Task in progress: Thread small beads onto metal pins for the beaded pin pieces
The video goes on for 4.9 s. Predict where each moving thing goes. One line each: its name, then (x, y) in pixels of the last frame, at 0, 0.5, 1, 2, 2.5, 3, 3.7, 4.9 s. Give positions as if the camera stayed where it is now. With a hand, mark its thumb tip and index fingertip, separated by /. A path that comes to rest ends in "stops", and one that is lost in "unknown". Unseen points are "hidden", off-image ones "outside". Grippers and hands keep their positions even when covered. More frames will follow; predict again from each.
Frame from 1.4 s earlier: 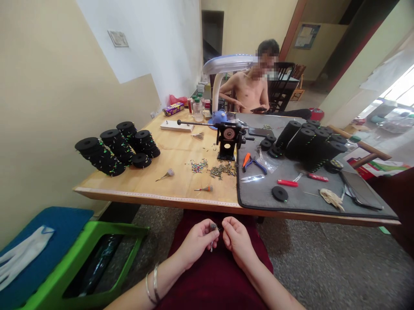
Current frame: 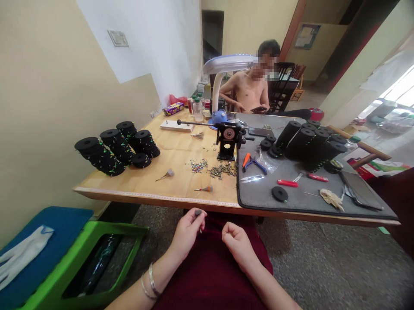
gray-headed metal pin tool: (199, 218) (206, 232) (206, 232) (208, 232) (208, 231) (210, 233) (210, 233) (210, 226)
left hand: (205, 214)/(206, 217) (214, 227)/(209, 229) (216, 231)/(211, 233) (217, 232)/(211, 234) (215, 228)/(212, 232) (219, 231)/(213, 237) (219, 231)/(214, 236) (215, 226)/(213, 230)
right hand: (225, 238)/(227, 239) (220, 227)/(221, 231) (212, 240)/(217, 244) (215, 226)/(216, 231) (213, 230)/(217, 237) (216, 228)/(218, 232) (216, 226)/(217, 230) (214, 236)/(216, 240)

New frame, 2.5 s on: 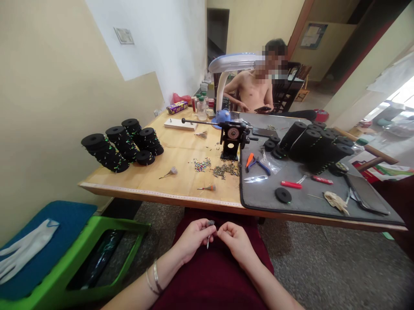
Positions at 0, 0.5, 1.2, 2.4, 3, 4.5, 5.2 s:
gray-headed metal pin tool: (210, 230) (213, 232) (213, 232) (212, 225) (213, 226) (214, 227) (209, 221)
left hand: (218, 227)/(214, 231) (222, 231)/(215, 236) (222, 230)/(217, 235) (218, 226)/(216, 229) (218, 226)/(217, 230) (219, 230)/(217, 233) (213, 221)/(216, 221)
right hand: (216, 230)/(219, 236) (219, 227)/(220, 232) (218, 225)/(220, 230) (216, 235)/(219, 240) (216, 235)/(219, 239) (221, 224)/(224, 229) (219, 234)/(221, 236)

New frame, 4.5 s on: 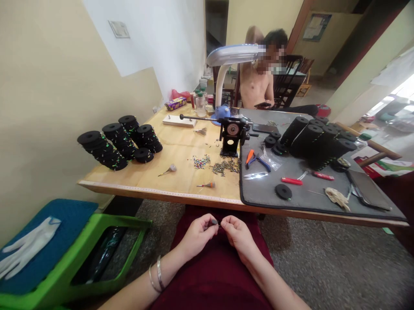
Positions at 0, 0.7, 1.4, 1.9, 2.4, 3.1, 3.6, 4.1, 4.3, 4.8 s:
gray-headed metal pin tool: (213, 224) (209, 218) (195, 217) (201, 222) (203, 221) (206, 219) (186, 181) (187, 177) stops
left hand: (218, 227)/(217, 230) (213, 218)/(216, 218) (203, 212)/(204, 212) (214, 221)/(210, 222) (215, 216)/(213, 222) (217, 218)/(217, 225) (189, 179)/(191, 181) (218, 175)/(218, 176) (225, 172)/(223, 173) (225, 171)/(226, 172)
right hand: (220, 220)/(224, 225) (219, 231)/(221, 233) (225, 229)/(227, 229) (222, 223)/(226, 228) (222, 223)/(219, 228) (212, 221)/(214, 225) (225, 213)/(229, 220) (227, 215)/(228, 220) (232, 216)/(231, 219) (245, 208)/(244, 212)

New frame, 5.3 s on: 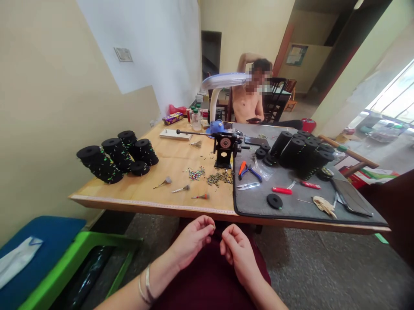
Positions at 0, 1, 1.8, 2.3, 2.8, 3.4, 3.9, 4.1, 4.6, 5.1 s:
right hand: (223, 229)/(225, 238) (210, 234)/(215, 243) (211, 234)/(217, 242) (210, 235)/(216, 243) (211, 233)/(215, 242) (212, 233)/(216, 241) stops

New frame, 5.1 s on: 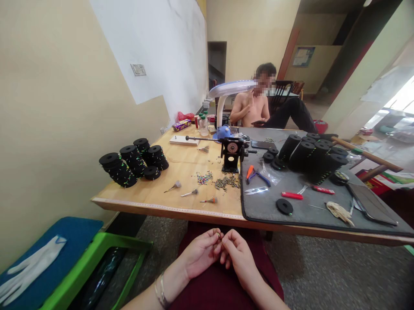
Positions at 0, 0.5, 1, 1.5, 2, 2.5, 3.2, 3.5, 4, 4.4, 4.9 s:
right hand: (221, 235)/(225, 245) (221, 235)/(225, 245) (217, 236)/(223, 245) (217, 237)/(222, 244) (217, 235)/(222, 244) (218, 234)/(221, 243) (216, 237)/(219, 246) (216, 239)/(219, 246) (219, 242)/(221, 247) (222, 243)/(225, 249) (222, 250)/(225, 253)

